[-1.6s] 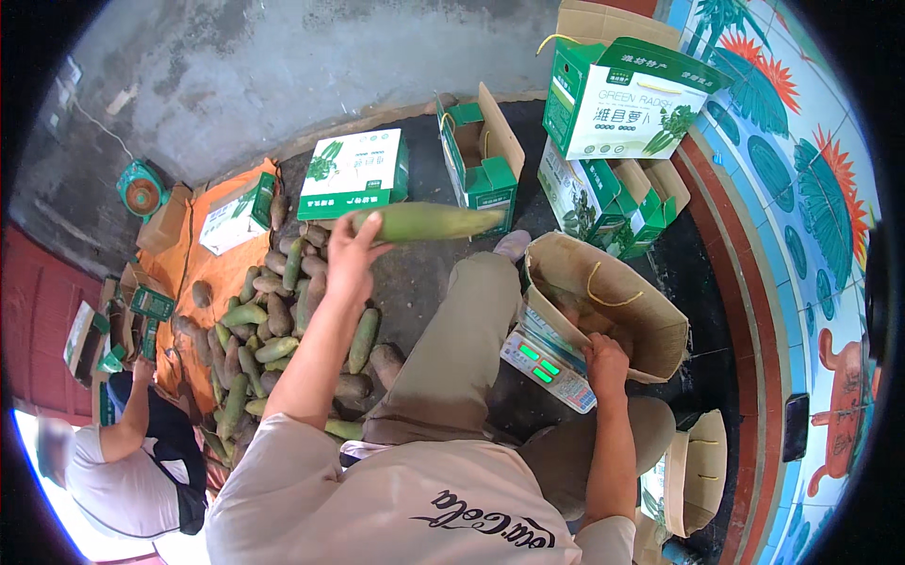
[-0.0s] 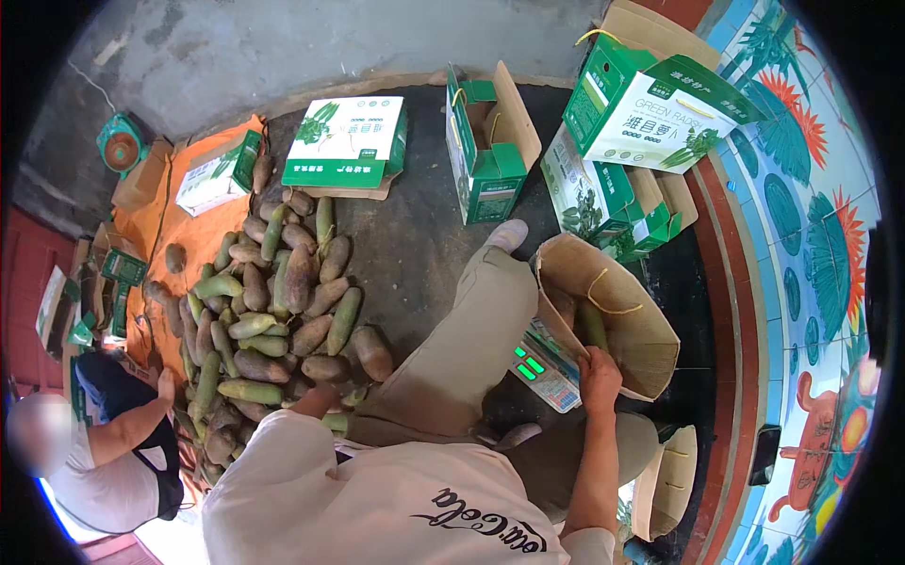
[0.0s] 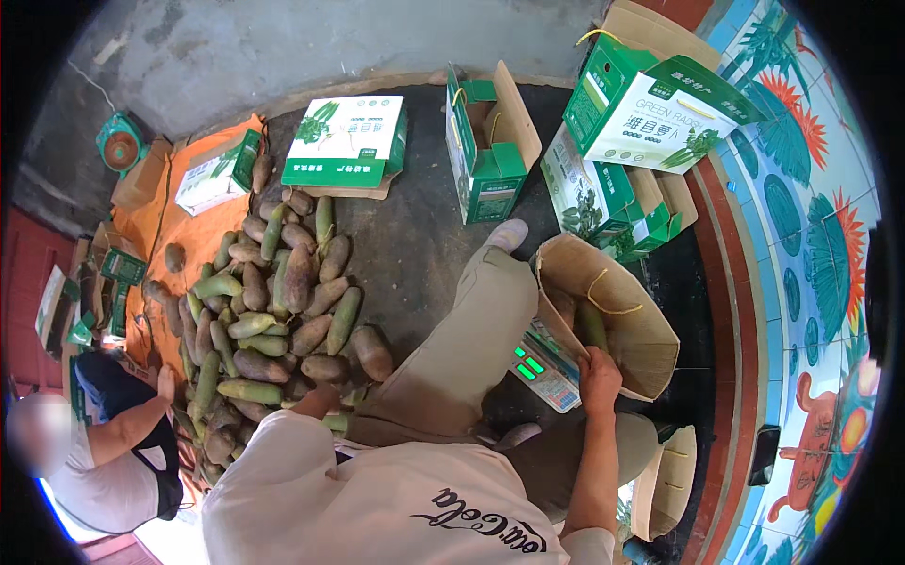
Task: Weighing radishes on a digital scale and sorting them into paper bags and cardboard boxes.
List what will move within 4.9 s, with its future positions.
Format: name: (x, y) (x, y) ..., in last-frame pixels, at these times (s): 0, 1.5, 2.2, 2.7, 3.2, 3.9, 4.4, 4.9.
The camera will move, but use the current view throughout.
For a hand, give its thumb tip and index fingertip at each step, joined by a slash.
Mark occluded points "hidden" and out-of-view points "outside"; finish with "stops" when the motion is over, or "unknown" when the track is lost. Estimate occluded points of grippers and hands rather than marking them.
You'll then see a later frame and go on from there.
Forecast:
long yellowish-green radish: hidden (305, 404) (321, 393) (347, 305) (558, 250) (601, 308) stops
left hand: (344, 406)/(341, 395) (337, 411)/(337, 401) (332, 417)/(343, 393) (337, 324)/(324, 297) (535, 264)/(561, 225) (381, 286)/(380, 266) (322, 419)/(322, 407) (318, 426)/(318, 418)

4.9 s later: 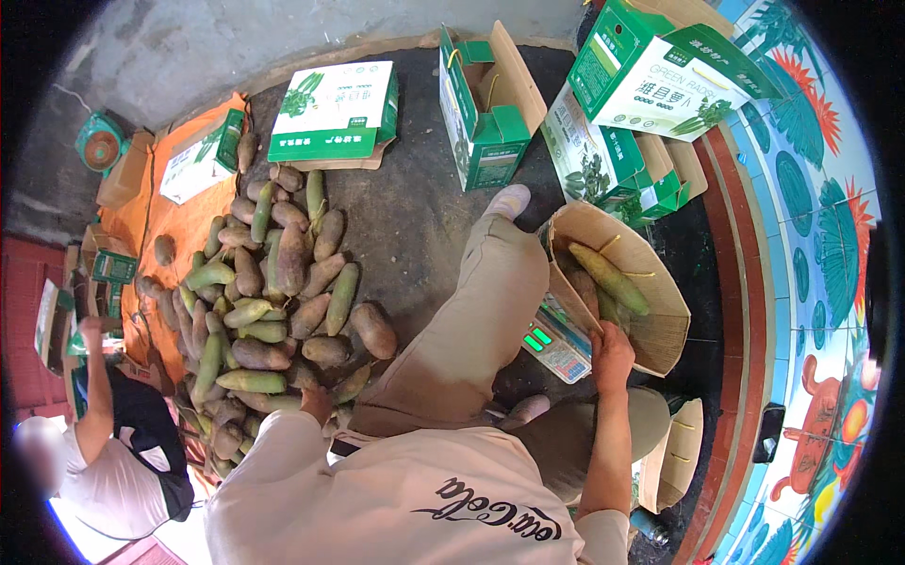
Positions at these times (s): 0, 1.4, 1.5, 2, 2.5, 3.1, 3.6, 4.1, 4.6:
thick green radish: (328, 412) (593, 251) (565, 245) stops
left hand: (326, 408)/(326, 399) (578, 207)/(570, 185) (567, 212)/(561, 179) (360, 264)/(358, 257) (342, 361)/(337, 346) (360, 351)/(353, 330) (342, 361)/(333, 342) (356, 340)/(340, 323) (346, 338)/(323, 326)
right hand: (600, 336)/(605, 327) (588, 331)/(593, 325) (589, 332)/(593, 327) (590, 329)/(598, 328) (606, 332)/(612, 331) (682, 357)/(682, 357) (689, 369)/(683, 370) (695, 384)/(690, 387) (682, 374)/(680, 377)

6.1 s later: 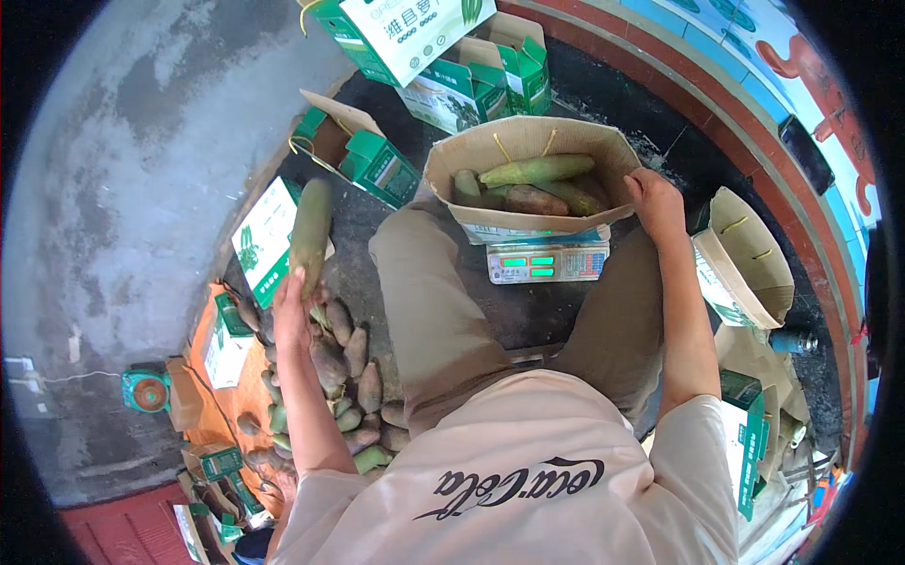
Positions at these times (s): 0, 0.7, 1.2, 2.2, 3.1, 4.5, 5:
long dark green radish: (310, 234) (540, 189) stops
left hand: (302, 270)/(314, 267) (356, 244)/(356, 231) (390, 377)/(385, 366) (412, 384)/(414, 378) (429, 362)/(409, 343) (414, 374)/(398, 357) (424, 398)/(412, 379)
right hand: (632, 179)/(638, 180) (637, 181)/(643, 182) (638, 177)/(643, 177) (655, 182)/(661, 185) (661, 186)/(666, 189) stops

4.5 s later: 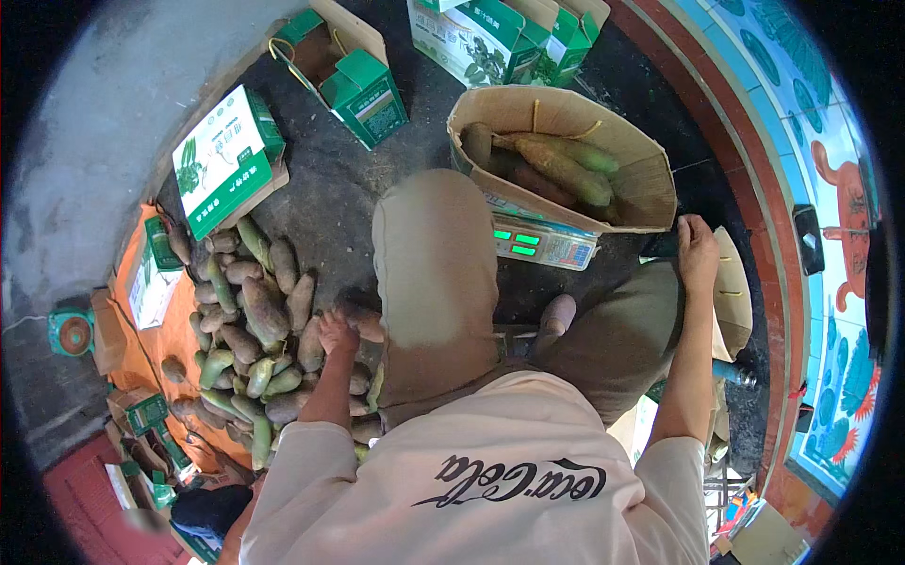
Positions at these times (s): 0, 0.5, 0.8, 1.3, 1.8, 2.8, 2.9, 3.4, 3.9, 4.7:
slender green radish: (252, 328) (252, 328) (252, 328) (252, 328) (252, 328) (252, 328) (252, 328) (252, 328) (246, 324) (356, 327)
left hand: (359, 332)/(343, 311) (367, 359)/(354, 336) (327, 372)/(311, 356) (316, 403)/(300, 391) (295, 418)/(273, 400) (287, 369)/(272, 348) (288, 366)/(277, 350) (283, 365)/(280, 365) (264, 340)/(266, 338) (319, 328)/(330, 330)

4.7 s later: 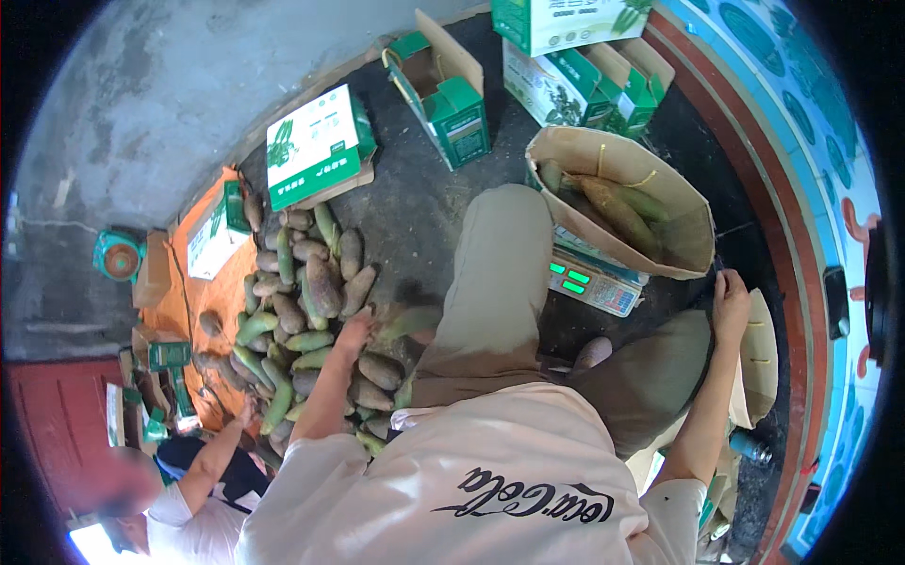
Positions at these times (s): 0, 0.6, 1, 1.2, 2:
slender green radish: (406, 323) (375, 184) (626, 216) stops
left hand: (372, 314)/(381, 320) (299, 212)/(306, 228) (495, 115)/(490, 91) (426, 151)/(425, 133) (387, 321)/(386, 319)

